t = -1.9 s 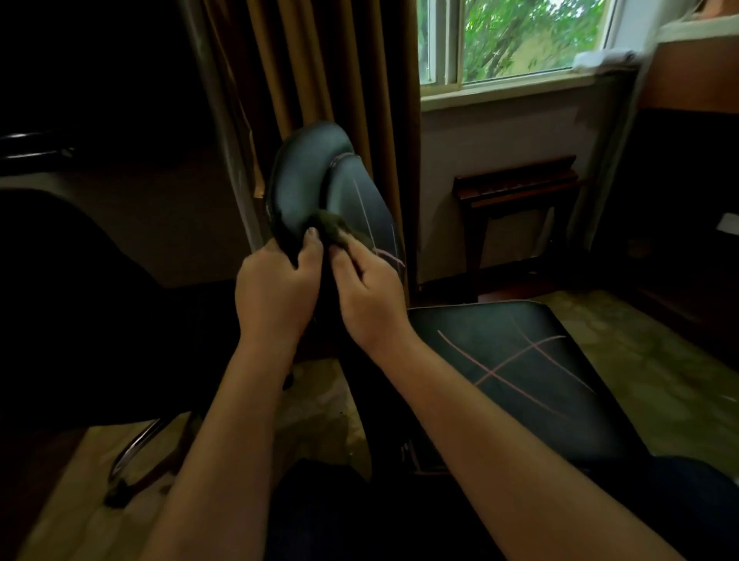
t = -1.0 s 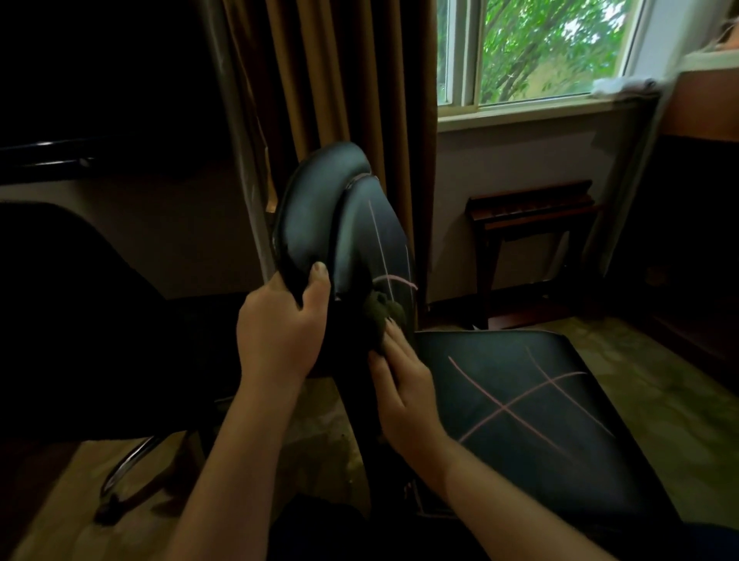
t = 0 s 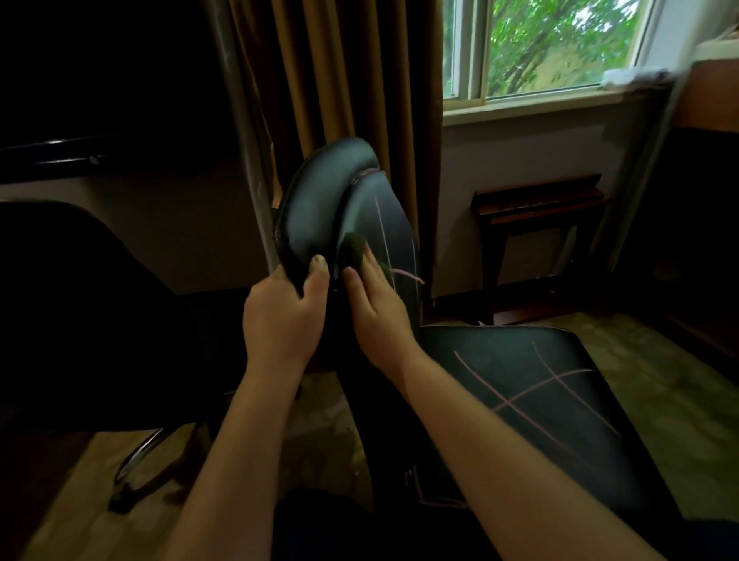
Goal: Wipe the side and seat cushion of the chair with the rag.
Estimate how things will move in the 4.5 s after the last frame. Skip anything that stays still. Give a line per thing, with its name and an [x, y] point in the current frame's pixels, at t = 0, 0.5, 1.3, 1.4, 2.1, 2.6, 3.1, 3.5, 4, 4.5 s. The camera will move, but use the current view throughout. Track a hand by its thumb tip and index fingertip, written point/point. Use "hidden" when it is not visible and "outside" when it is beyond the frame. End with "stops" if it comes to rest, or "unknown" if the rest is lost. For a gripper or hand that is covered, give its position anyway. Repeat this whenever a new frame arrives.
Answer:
dark green rag: [353, 249] [348, 242] [392, 330] [382, 317] [375, 288] [385, 312] [402, 348] [426, 383] stops
black leather swivel chair with pink marks: [450, 376] [448, 379] [449, 400] [450, 402] [456, 399] [450, 403] [451, 407] [455, 398] [459, 401] [458, 404]
left hand: [315, 254]/[315, 283] [311, 252]/[312, 275] [316, 258]/[321, 296] [318, 256]/[321, 293] [351, 306]/[344, 316] [343, 324]/[346, 355] [346, 327]/[347, 361] [357, 346]/[355, 363] [372, 414]/[361, 448] [377, 413]/[362, 448]
right hand: [346, 267]/[349, 241] [340, 264]/[339, 238] [375, 344]/[372, 316] [366, 344]/[369, 307] [369, 317]/[366, 287] [381, 336]/[376, 312] [393, 369]/[398, 344] [423, 390]/[412, 384] stops

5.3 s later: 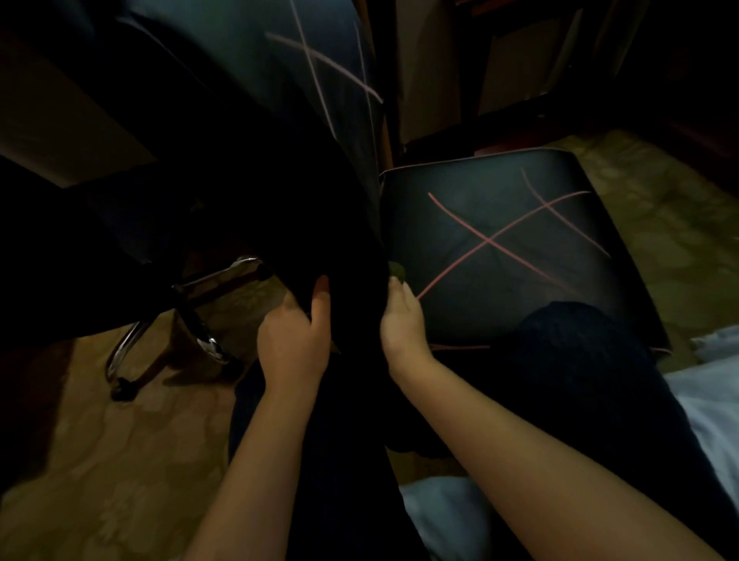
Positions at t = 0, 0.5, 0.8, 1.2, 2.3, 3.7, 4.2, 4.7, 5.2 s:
dark green rag: [396, 272] [394, 269] [396, 259] [396, 279] [390, 279] hidden [367, 327] stops
left hand: [316, 278]/[312, 315] [317, 281]/[313, 325] [317, 280]/[313, 319] [318, 280]/[312, 310] [340, 301]/[314, 311] [334, 326]/[329, 316] [332, 329]/[324, 323] [335, 342]/[325, 334] [332, 347]/[326, 335]
right hand: [387, 277]/[369, 276] [394, 273]/[378, 272] [391, 268]/[372, 274] [391, 281]/[371, 296] [384, 286]/[371, 292] [360, 341]/[361, 305] [358, 348]/[353, 327] [354, 351]/[349, 362] [355, 351]/[346, 352]

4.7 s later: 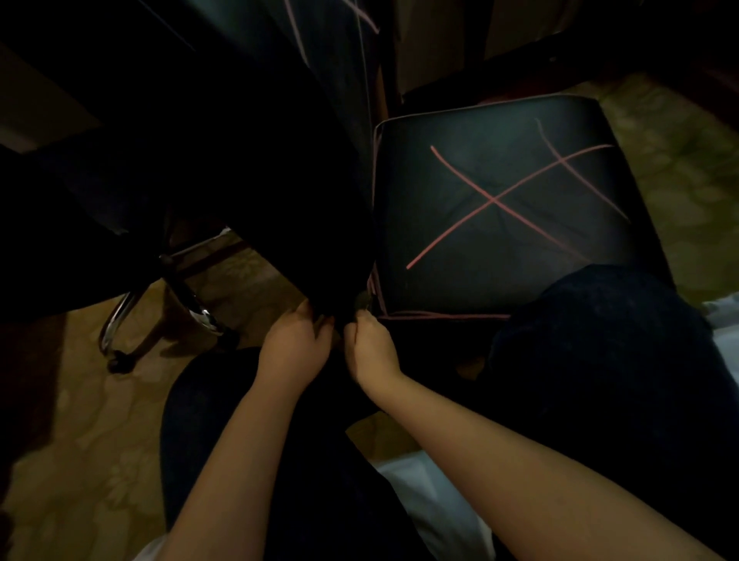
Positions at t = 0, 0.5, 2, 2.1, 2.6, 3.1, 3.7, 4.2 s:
dark green rag: [363, 302] [362, 304] [361, 318] [362, 318] [360, 307] [362, 305] [365, 309] [374, 269]
left hand: [328, 316]/[317, 307] [324, 321]/[318, 308] [318, 320]/[320, 304] [318, 319]/[320, 302] [322, 323]/[322, 305] [317, 321]/[316, 301] stops
right hand: [349, 324]/[344, 336] [350, 325]/[341, 325] [354, 326]/[344, 344] [356, 328]/[347, 346] [350, 324]/[337, 320] [357, 318]/[350, 327] [357, 322]/[352, 331] [363, 290]/[351, 272]

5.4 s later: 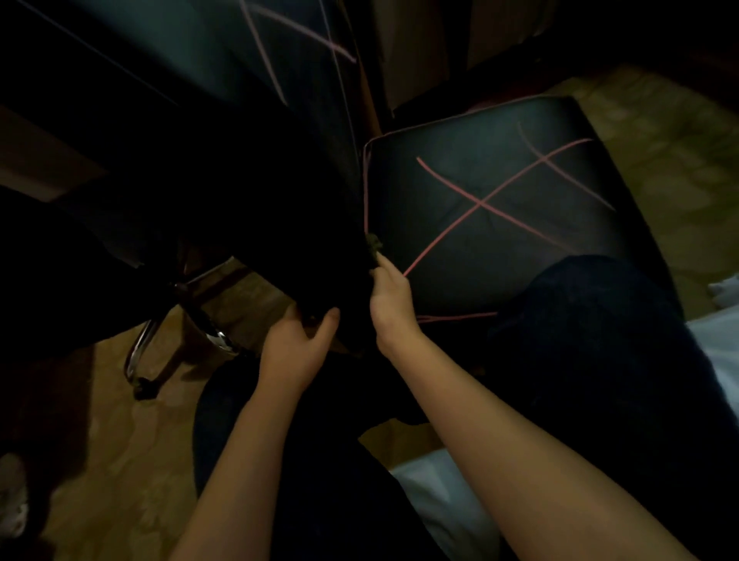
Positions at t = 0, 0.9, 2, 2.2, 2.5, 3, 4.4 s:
dark green rag: [374, 244] [300, 145] outside [155, 13] [207, 57] [394, 223] [562, 236]
black leather swivel chair with pink marks: [410, 217] [393, 220] [365, 175] [376, 192] [382, 199] [377, 200] [448, 159]
left hand: [337, 309]/[317, 308] outside outside outside outside [113, 114]/[137, 128] [449, 260]/[442, 235]
right hand: [371, 278]/[355, 259] [277, 182]/[278, 142] [182, 50]/[176, 4] [158, 104]/[140, 23] [207, 148]/[191, 68] [422, 254]/[399, 221] [545, 277]/[547, 245]

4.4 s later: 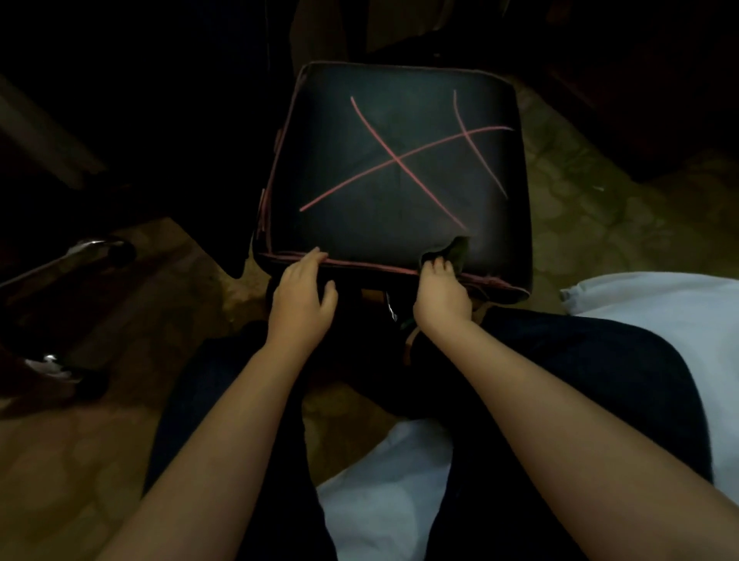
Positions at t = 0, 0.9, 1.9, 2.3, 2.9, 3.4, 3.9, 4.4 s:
dark green rag: [446, 253] [376, 281] [364, 339] [372, 330] [364, 337] [357, 329] [366, 330] [390, 334]
black leather swivel chair with pink marks: [329, 160] [325, 148] [336, 145] stops
left hand: [329, 282]/[321, 252] [319, 308]/[316, 283] [353, 351]/[357, 344] [349, 351]/[354, 347] [342, 338]/[346, 328] [339, 330]/[346, 319] [345, 327]/[349, 316] [366, 327]/[370, 318]
right hand: [429, 296]/[432, 262] [389, 271]/[377, 250] [360, 352]/[370, 332] [375, 340]/[380, 323] [374, 348]/[372, 324] [368, 341]/[365, 318] [372, 347]/[369, 329] [395, 342]/[390, 317]

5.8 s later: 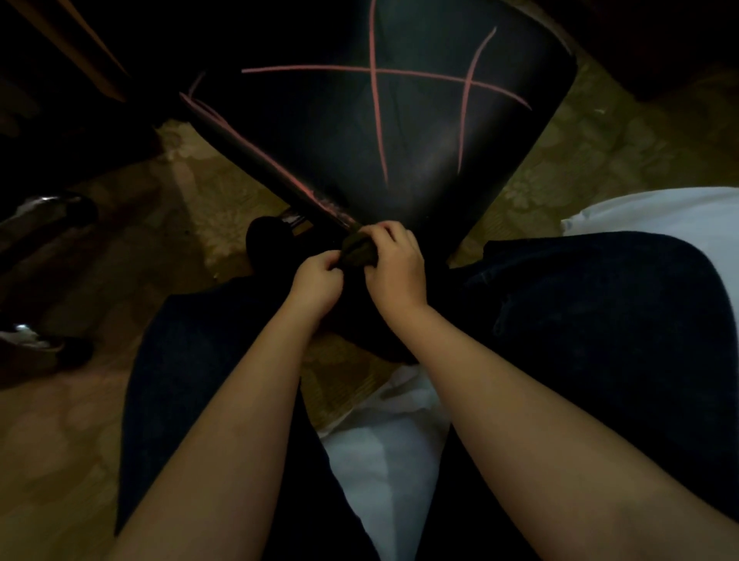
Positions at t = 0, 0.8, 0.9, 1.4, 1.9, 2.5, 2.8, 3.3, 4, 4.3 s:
dark green rag: [358, 250] [363, 255] [358, 251] [453, 216] [504, 165] [548, 146] [542, 156] [538, 165] [522, 161] [553, 159]
black leather swivel chair with pink marks: [318, 56] [318, 56] [318, 56] [306, 52] [314, 71] [319, 82] stops
left hand: [340, 270]/[358, 253] [331, 255]/[337, 231] [328, 257]/[335, 233] [361, 244]/[370, 215] [418, 195]/[430, 159] [451, 196]/[462, 146] [444, 190]/[461, 147] [446, 191]/[462, 139] [455, 191]/[440, 130] [446, 192]/[427, 127]
right hand: [374, 269]/[367, 238] [383, 267]/[366, 255] [378, 258]/[360, 247] [461, 232]/[465, 201] [515, 161]/[521, 149] [540, 142]/[549, 128] [553, 152]/[551, 140] [556, 156]/[542, 142] [539, 154]/[530, 140] [570, 150]/[565, 138]

